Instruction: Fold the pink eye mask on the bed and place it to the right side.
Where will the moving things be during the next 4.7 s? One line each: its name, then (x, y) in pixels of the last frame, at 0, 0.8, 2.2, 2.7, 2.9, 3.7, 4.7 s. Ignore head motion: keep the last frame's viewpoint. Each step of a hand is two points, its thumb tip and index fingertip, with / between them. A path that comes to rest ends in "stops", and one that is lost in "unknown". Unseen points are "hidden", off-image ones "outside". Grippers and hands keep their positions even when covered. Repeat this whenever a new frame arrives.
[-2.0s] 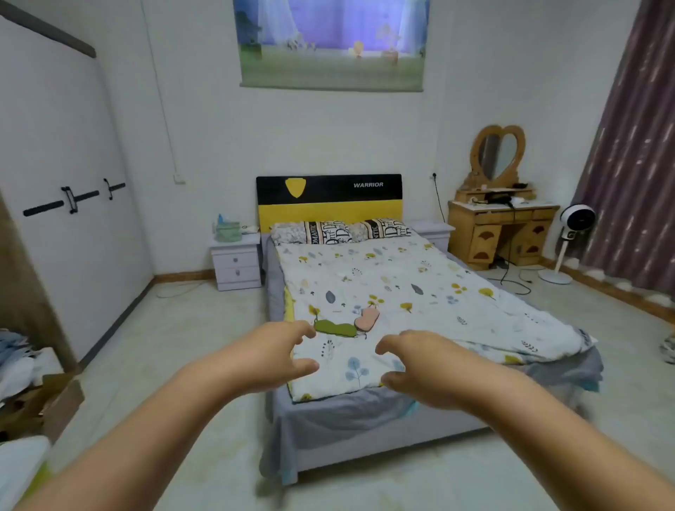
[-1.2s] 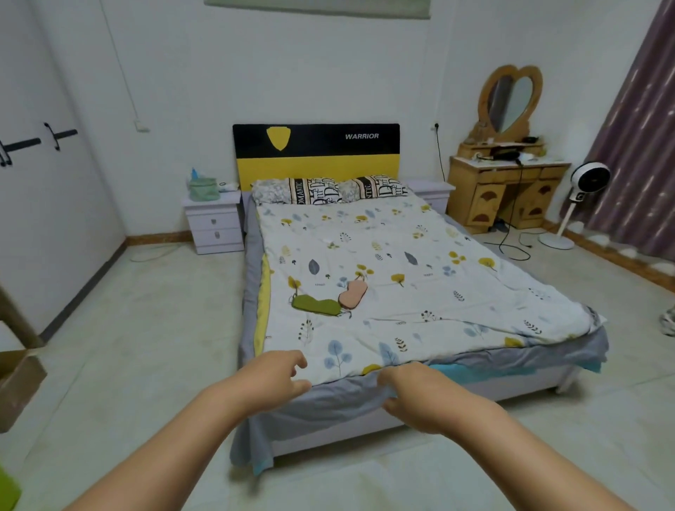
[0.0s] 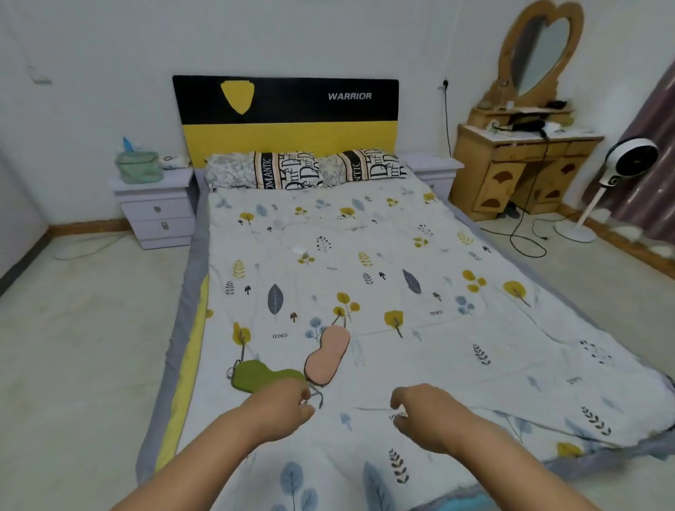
pink eye mask with grey back: (328, 355) (328, 355) (367, 351) (360, 347) (350, 345) (355, 351) (369, 334)
left hand: (313, 402)/(308, 393) (325, 351)/(329, 350) (343, 344)/(335, 341) (339, 351)/(337, 353) (326, 339)/(337, 350) (345, 340)/(339, 326) (358, 328)/(355, 331)
right hand: (396, 410)/(390, 397) (381, 335)/(375, 337) (393, 340)/(399, 324) (373, 333)/(377, 332) (352, 355)/(350, 358) (359, 346)/(360, 328) (376, 326)/(381, 330)

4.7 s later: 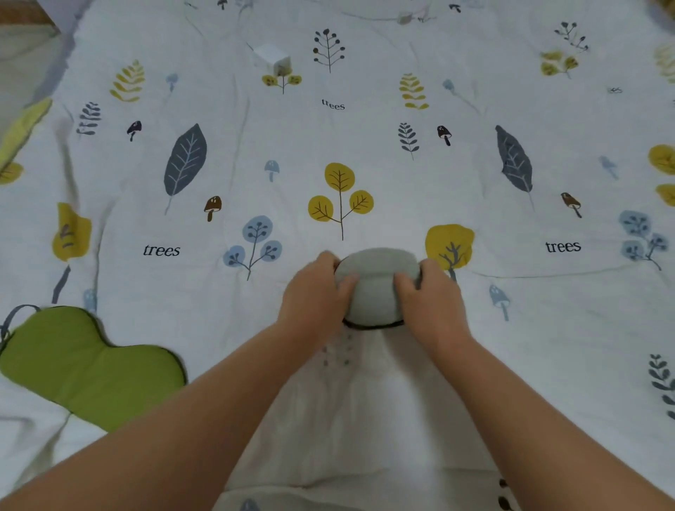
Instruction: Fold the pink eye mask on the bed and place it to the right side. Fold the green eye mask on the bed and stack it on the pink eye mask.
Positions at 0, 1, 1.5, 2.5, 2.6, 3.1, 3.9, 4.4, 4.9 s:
pink eye mask with grey back: (377, 287) (395, 265) stops
green eye mask with beige back: (93, 371) (93, 371) (122, 384) (295, 380) (292, 383) (233, 370) (265, 375) (282, 379) (328, 370)
left hand: (350, 270)/(341, 272) (263, 288)/(273, 286) (112, 354)/(131, 345) (221, 369)/(213, 352) (220, 367)/(201, 371) (193, 360)/(217, 371) (249, 372)/(258, 320) (265, 365)/(261, 325) (318, 330)/(307, 346)
right hand: (400, 271)/(410, 283) (344, 309)/(339, 292) (159, 392)/(190, 362) (357, 369)/(391, 366) (361, 376)/(381, 370) (199, 405)/(198, 358) (274, 380)/(288, 326) (288, 366)/(303, 327) (342, 331)/(357, 330)

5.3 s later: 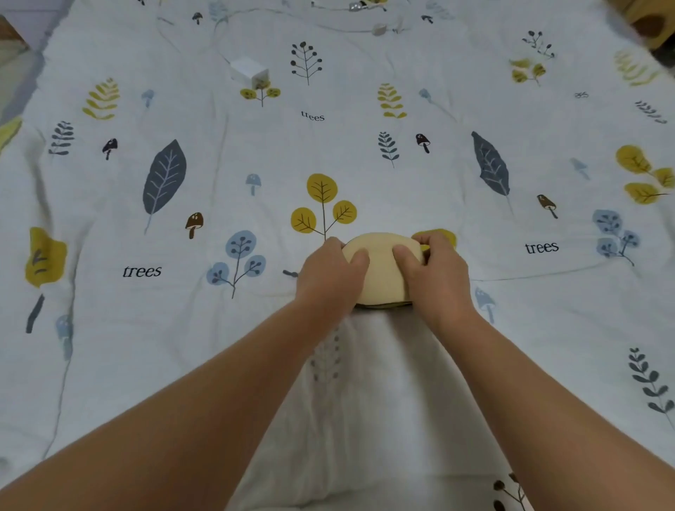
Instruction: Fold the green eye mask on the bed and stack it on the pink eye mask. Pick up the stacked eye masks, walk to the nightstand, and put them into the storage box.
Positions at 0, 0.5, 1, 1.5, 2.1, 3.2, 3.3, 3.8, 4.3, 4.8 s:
pink eye mask with grey back: (380, 290) (380, 308) (359, 394) outside hidden hidden hidden hidden hidden hidden
green eye mask with beige back: (382, 270) (379, 273) (358, 348) outside hidden hidden hidden hidden hidden hidden
left hand: (360, 245)/(349, 250) (366, 253)/(343, 245) (343, 309)/(341, 300) (180, 420)/(204, 323) unknown
right hand: (397, 242)/(408, 237) (383, 251)/(410, 251) (359, 309)/(388, 316) (249, 408)/(368, 370) unknown

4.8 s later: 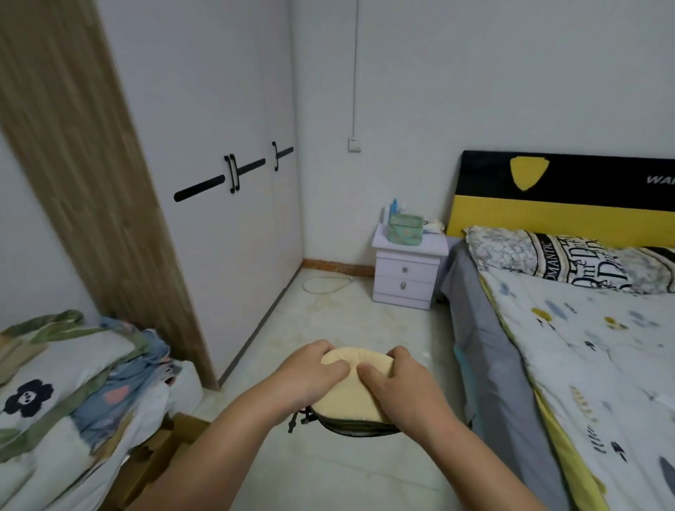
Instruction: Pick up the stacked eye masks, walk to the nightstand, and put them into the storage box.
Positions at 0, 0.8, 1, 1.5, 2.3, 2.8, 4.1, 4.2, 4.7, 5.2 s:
pink eye mask with grey back: (356, 433) (393, 283) (385, 264) (376, 231) (405, 207) (397, 192) (409, 206) (408, 209) hidden hidden
green eye mask with beige back: (353, 388) (391, 263) (385, 246) (377, 218) (404, 198) (398, 185) (409, 203) (408, 205) (404, 223) (403, 235)
left hand: (345, 358)/(345, 355) (387, 247)/(384, 249) (382, 232)/(380, 235) (376, 206)/(377, 208) (402, 190)/(401, 192) (397, 179)/(397, 179) (407, 197)/(407, 202) (406, 201)/(406, 205) (402, 218)/(401, 223) (399, 232)/(398, 235)
right hand: (361, 357)/(380, 357) (396, 245)/(405, 249) (389, 231)/(399, 235) (382, 205)/(392, 210) (407, 188)/(413, 193) (400, 177)/(407, 182) (411, 197)/(415, 201) (410, 200)/(414, 204) (406, 218)/(409, 223) (404, 231)/(406, 234)

